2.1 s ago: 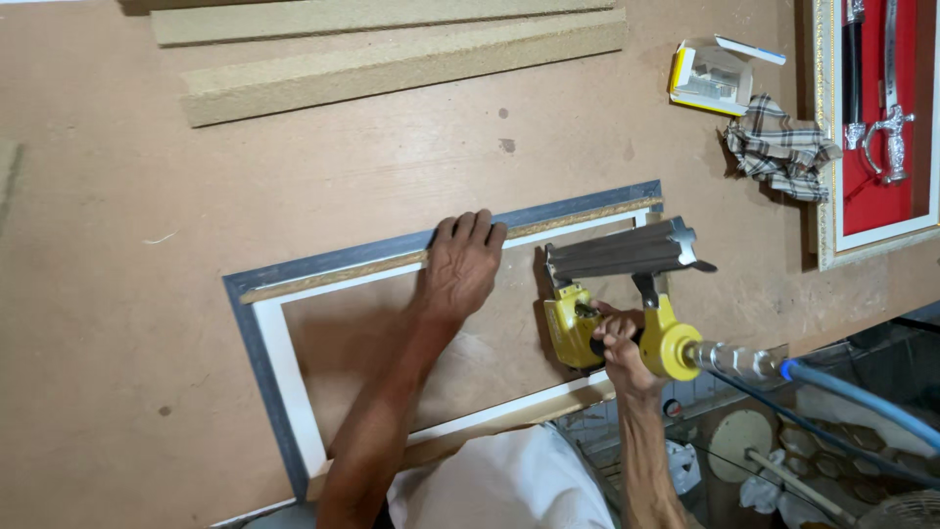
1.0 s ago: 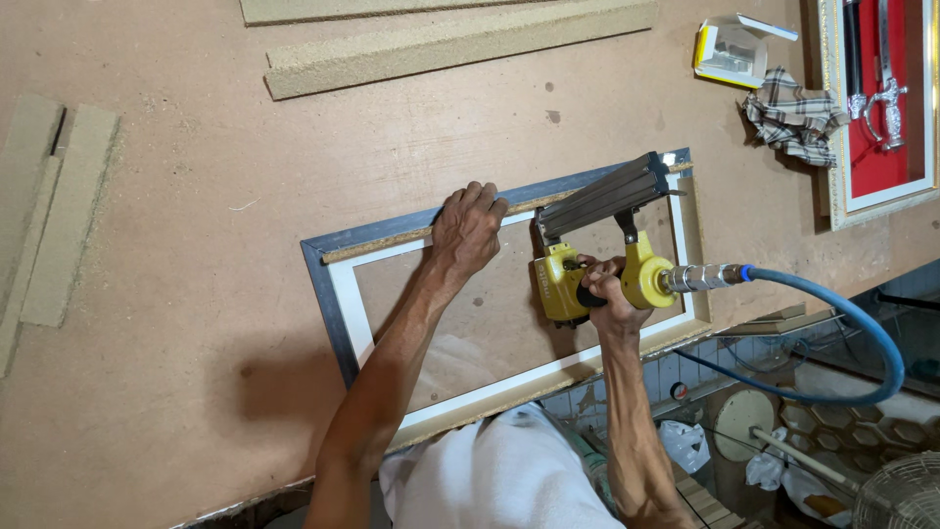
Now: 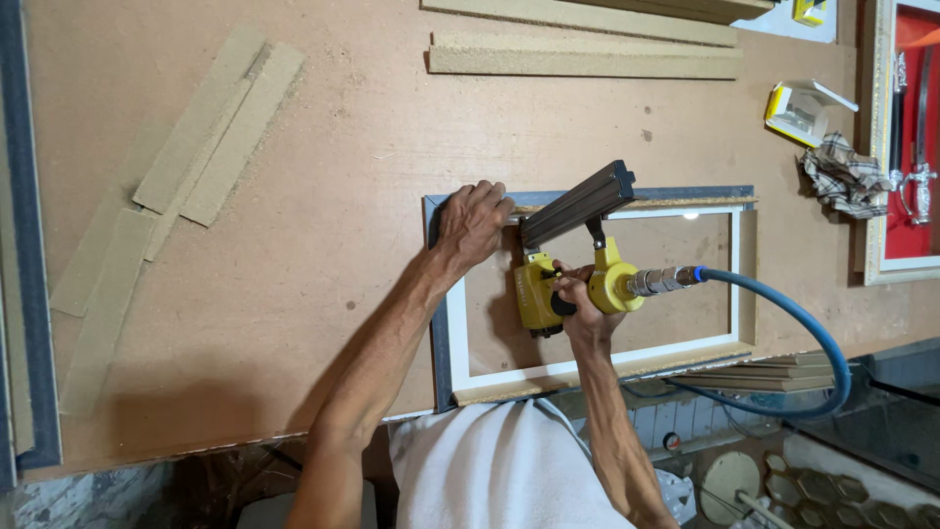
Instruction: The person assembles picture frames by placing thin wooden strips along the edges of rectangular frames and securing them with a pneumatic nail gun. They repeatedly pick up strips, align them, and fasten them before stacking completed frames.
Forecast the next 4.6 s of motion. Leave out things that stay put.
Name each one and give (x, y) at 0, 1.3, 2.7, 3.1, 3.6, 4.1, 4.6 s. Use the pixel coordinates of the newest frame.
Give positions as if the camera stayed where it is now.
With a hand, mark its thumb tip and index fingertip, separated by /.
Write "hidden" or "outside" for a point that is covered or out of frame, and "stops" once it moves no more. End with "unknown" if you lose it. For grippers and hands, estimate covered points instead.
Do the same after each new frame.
yellow pneumatic nail gun: (573, 262) (611, 265) (565, 260) (567, 262) (604, 279) (626, 288) (638, 276)
short wooden strip: (198, 121) (198, 121) (198, 121) (198, 121) (198, 121) (196, 102) (267, 195)
left hand: (490, 214)/(502, 205) (512, 196)/(520, 193) (488, 207)/(496, 210) (487, 207)/(494, 211) (512, 207)/(519, 198) (163, 142)/(153, 118) (270, 237)/(264, 234)
right hand: (572, 279)/(578, 273) (617, 277)/(623, 271) (567, 278)/(574, 271) (566, 281)/(573, 276) (600, 303)/(613, 291) (631, 301)/(639, 301) (644, 294)/(654, 284)

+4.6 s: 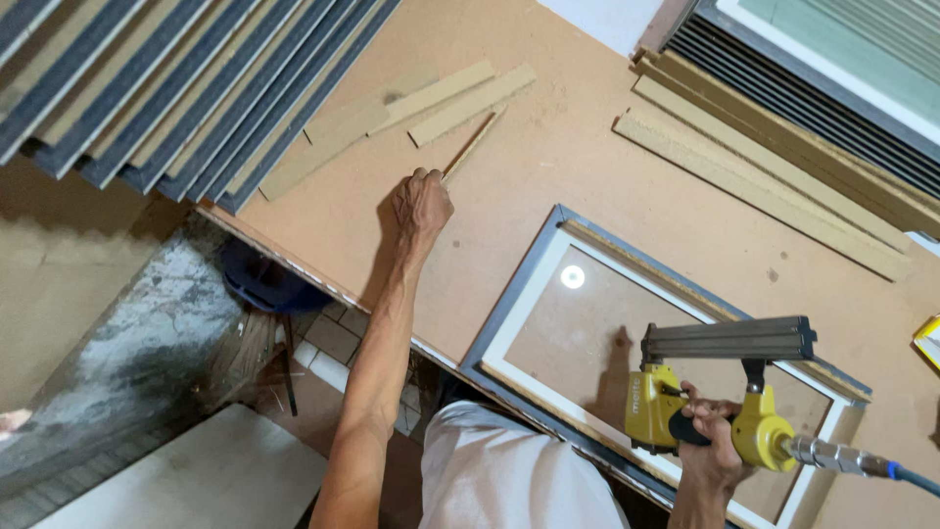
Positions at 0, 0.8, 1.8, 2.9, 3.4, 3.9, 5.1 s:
yellow pneumatic nail gun: (708, 394) (743, 388) (616, 251) (579, 304) (580, 299) (640, 331) (861, 514)
gray and white picture frame: (664, 375) (664, 370) (648, 369) (642, 362) (646, 357) (645, 366) (670, 375)
long wooden strip: (712, 307) (712, 307) (712, 307) (712, 307) (712, 307) (712, 307) (783, 288)
short wooden strip: (457, 162) (519, 263) (528, 286) (521, 277) (528, 271) (522, 271) (547, 270)
left hand: (438, 190)/(435, 186) (497, 305)/(494, 292) (515, 318)/(503, 293) (500, 339)/(489, 319) (499, 327)/(494, 311) (493, 326)/(490, 314) (585, 327)/(588, 260)
right hand: (706, 415)/(721, 409) (764, 432)/(777, 432) (623, 284)/(632, 286) (585, 355)/(592, 353) (584, 348)/(590, 352) (646, 383)/(653, 384) (663, 513)/(666, 511)

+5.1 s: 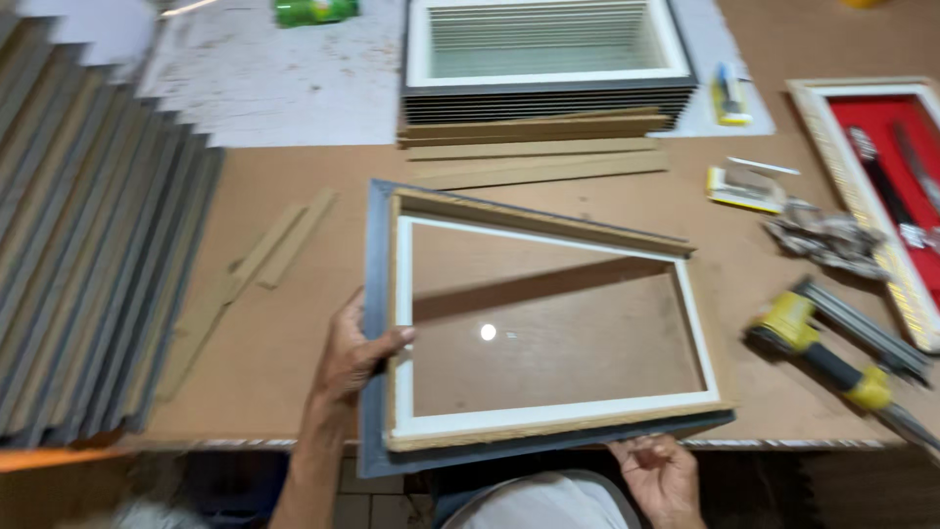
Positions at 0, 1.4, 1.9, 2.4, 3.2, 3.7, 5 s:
gray and white picture frame: (536, 331) outside stops
bundle of short wooden strips: (257, 279) (257, 279) (265, 273) (321, 273) (318, 269) (302, 284) outside
left hand: (408, 333)/(399, 288) outside (220, 359)/(192, 339) (235, 319)/(214, 302) (278, 288)/(242, 278) (284, 292)/(252, 283) outside

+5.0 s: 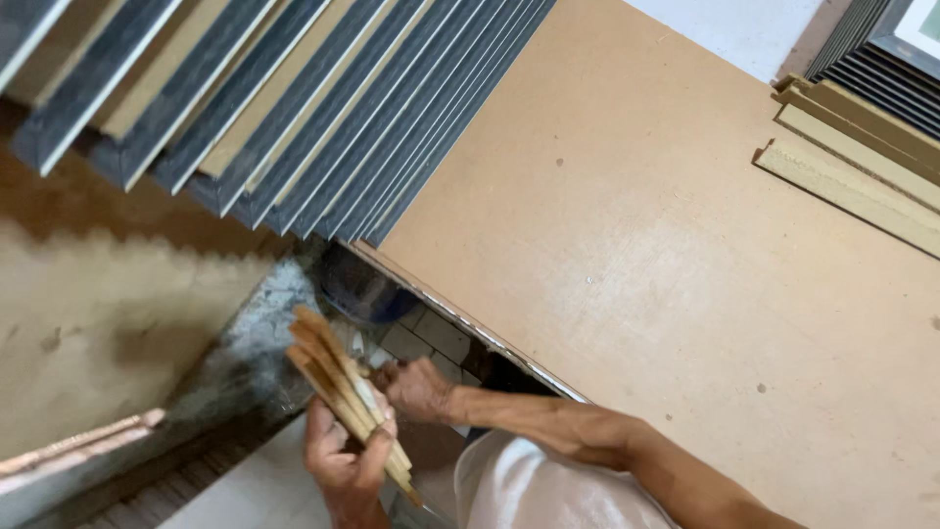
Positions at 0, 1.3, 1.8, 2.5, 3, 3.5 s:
gray and white picture frame: (914, 29) (914, 29) (914, 29) (914, 29) (894, 51) (918, 35)
bundle of short wooden strips: (350, 400) (670, 249) (682, 215) (722, 211) stops
left hand: (388, 422)/(351, 371) (682, 258)/(668, 214) (690, 220)/(697, 185) (740, 346)/(739, 339) (720, 359)/(720, 351) (755, 346)/(748, 341)
right hand: (399, 389)/(389, 373) (768, 397)/(764, 376) (848, 521)/(844, 506) outside outside outside

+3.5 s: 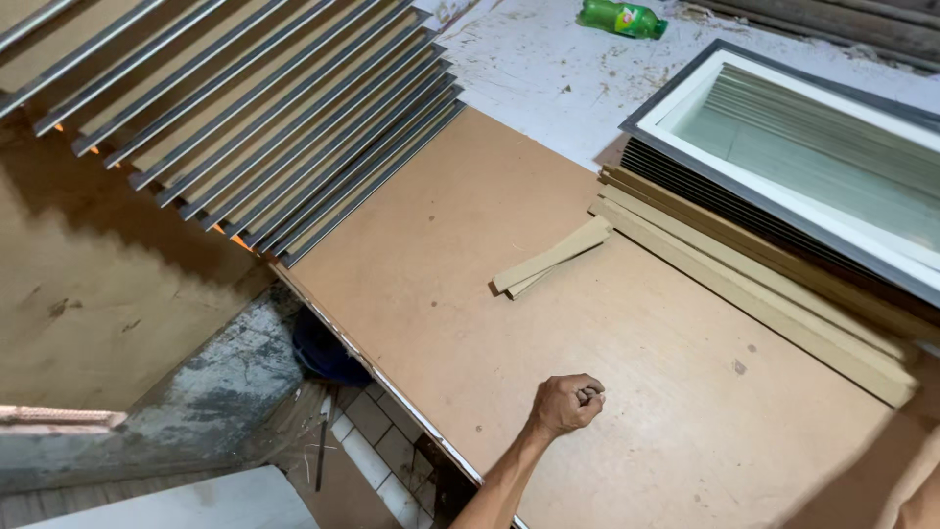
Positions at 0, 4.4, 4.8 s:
gray and white picture frame: (815, 162) (736, 443) outside
left hand: (600, 394)/(598, 392) (234, 175)/(202, 159) (586, 338)/(592, 312)
right hand: (933, 315)/(938, 318) outside/(805, 527) outside

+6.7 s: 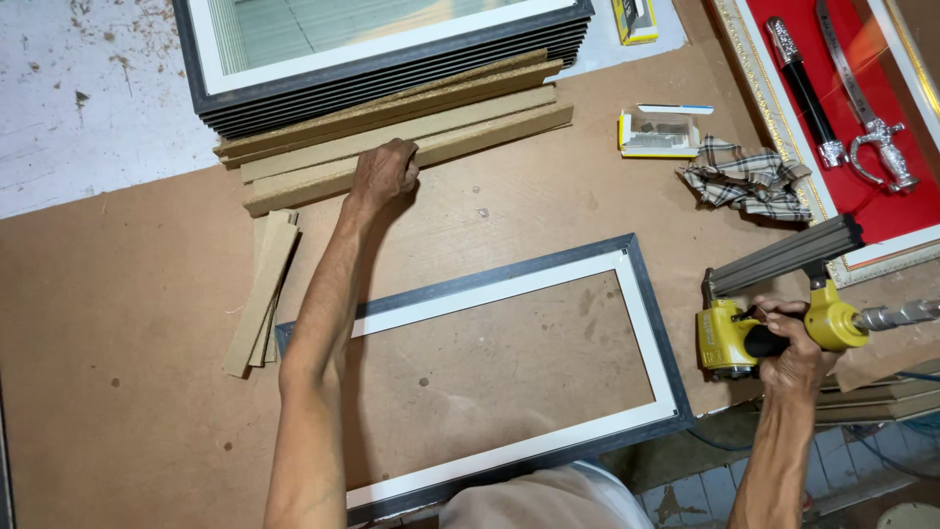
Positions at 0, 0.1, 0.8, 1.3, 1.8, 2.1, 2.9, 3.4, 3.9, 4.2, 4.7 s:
yellow pneumatic nail gun: (771, 306) (777, 309) (787, 321) (780, 316) (770, 313) (765, 308) (605, 308) (597, 303) (565, 336) (486, 353) (436, 345)
gray and white picture frame: (492, 378) (492, 378) (492, 378) (492, 378) (492, 378) (492, 378) (449, 385) (445, 385) (454, 387) (444, 384) (441, 382)
long wooden strip: (411, 159) (412, 162) (478, 219) (468, 280) (461, 301) (460, 301) (439, 305) (437, 305) (446, 304) stops
left hand: (415, 158)/(415, 150) (420, 158)/(418, 144) (476, 217)/(472, 205) (457, 281)/(467, 266) (461, 297)/(468, 285) (467, 295)/(474, 284) (491, 289)/(504, 277) (488, 291)/(505, 280) (490, 284)/(503, 278) (461, 307)/(464, 288) (450, 301)/(464, 292)
right hand: (773, 321)/(788, 311) (772, 318)/(785, 311) (754, 316)/(775, 303) (748, 316)/(764, 309) (753, 319)/(769, 307) (757, 315)/(768, 317) (652, 319)/(657, 318) (652, 322)/(658, 321) (607, 348)/(612, 342) (567, 355)/(569, 348) (554, 352)/(556, 348)

